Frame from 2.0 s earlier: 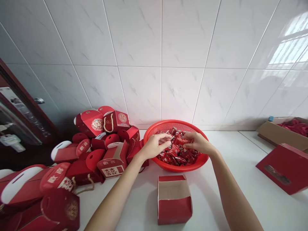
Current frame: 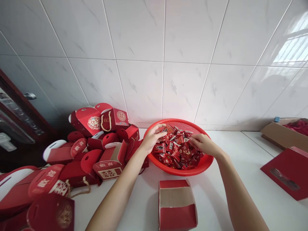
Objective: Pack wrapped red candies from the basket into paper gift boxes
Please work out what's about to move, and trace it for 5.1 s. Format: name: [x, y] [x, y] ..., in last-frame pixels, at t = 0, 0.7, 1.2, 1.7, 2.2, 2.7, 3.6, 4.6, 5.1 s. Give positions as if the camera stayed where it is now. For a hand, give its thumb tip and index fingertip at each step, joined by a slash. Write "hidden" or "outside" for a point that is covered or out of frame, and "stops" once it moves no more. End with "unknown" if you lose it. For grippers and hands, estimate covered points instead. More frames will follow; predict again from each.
left hand: [168, 133]/[166, 127] [170, 135]/[169, 128] [169, 136]/[169, 129] [170, 135]/[169, 129] [170, 136]/[170, 129] stops
right hand: [189, 138]/[196, 146] [191, 149]/[183, 144] [187, 154]/[190, 153] [192, 150]/[193, 150] [189, 145]/[189, 146] [196, 158]/[195, 156] [186, 139]/[186, 141] [187, 145]/[181, 147] [185, 132]/[189, 135]

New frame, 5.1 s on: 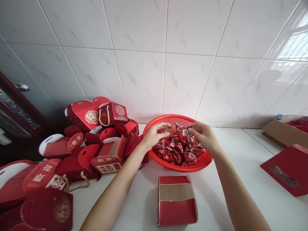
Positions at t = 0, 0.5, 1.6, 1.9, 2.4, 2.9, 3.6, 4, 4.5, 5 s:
bunch of red wrapped candies: [170, 131] [174, 131] [175, 133] [177, 132] [176, 133] [176, 132] stops
left hand: [171, 133]/[172, 127] [174, 138]/[174, 127] [175, 142]/[175, 124] [175, 137]/[175, 126] [173, 141]/[175, 128] [173, 138]/[173, 126] [174, 136]/[173, 125] stops
right hand: [186, 128]/[190, 131] [185, 128]/[187, 130] [181, 132]/[186, 136] [183, 129]/[188, 133] [182, 131]/[188, 136] [182, 125]/[187, 131] [179, 127]/[184, 133] [191, 137]/[191, 136] [185, 144]/[192, 148] [186, 139]/[197, 143]

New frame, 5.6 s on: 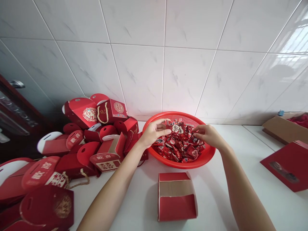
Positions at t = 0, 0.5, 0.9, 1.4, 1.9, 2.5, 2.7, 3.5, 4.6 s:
right hand: [194, 134]/[193, 135] [196, 132]/[194, 134] [200, 130]/[195, 131] [197, 131]/[192, 132] [197, 134]/[190, 132] [200, 142]/[192, 139] [194, 136]/[192, 135] [188, 131]/[187, 129] [183, 155]/[178, 154]

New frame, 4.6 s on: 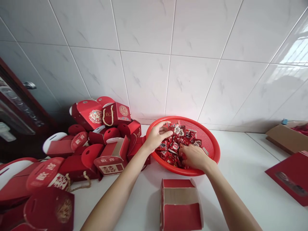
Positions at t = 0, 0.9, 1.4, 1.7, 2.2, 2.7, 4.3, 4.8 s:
left hand: [174, 132]/[171, 125] [174, 133]/[172, 124] [174, 132]/[172, 125] [174, 132]/[171, 125] [174, 131]/[171, 124] [174, 131]/[172, 123] [171, 126]/[165, 121] [172, 127]/[165, 121]
right hand: [186, 161]/[181, 159] [192, 148]/[186, 145] [177, 162]/[165, 159] [180, 150]/[173, 150] [182, 139]/[178, 137] [182, 134]/[182, 134] [184, 142]/[181, 142] [179, 149]/[169, 145]

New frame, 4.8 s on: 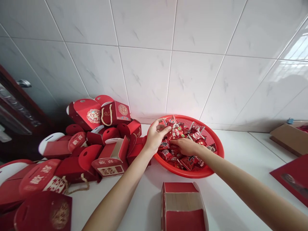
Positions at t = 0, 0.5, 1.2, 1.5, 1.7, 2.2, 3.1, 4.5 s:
bunch of red wrapped candies: [175, 128] [175, 129] [175, 128] [172, 126] [171, 126] [170, 125] [177, 122] [185, 130]
left hand: [173, 127]/[166, 121] [174, 127]/[167, 120] [173, 127]/[167, 120] [171, 124]/[165, 120] [171, 124]/[163, 119] [171, 125]/[164, 118] [177, 124]/[168, 116] [179, 124]/[177, 120]
right hand: [180, 149]/[170, 145] [179, 156]/[169, 148] [179, 144]/[178, 148] [181, 136]/[178, 133] [180, 136]/[181, 137] [196, 120]/[197, 117] [187, 131]/[186, 128] [196, 135]/[195, 129]

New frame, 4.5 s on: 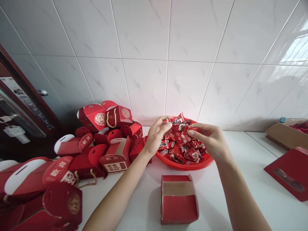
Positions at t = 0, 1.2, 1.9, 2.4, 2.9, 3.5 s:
bunch of red wrapped candies: [179, 128] [180, 127] [179, 127] [181, 128] [180, 128] [174, 143]
left hand: [174, 123]/[173, 120] [180, 131]/[173, 119] [178, 129]/[170, 119] [178, 130]/[171, 119] [180, 133]/[174, 119] [168, 147]/[171, 130]
right hand: [187, 131]/[187, 127] [186, 127]/[192, 129] [191, 123]/[195, 127] [189, 127]/[191, 128] [185, 126]/[182, 125] [179, 157]/[176, 150]

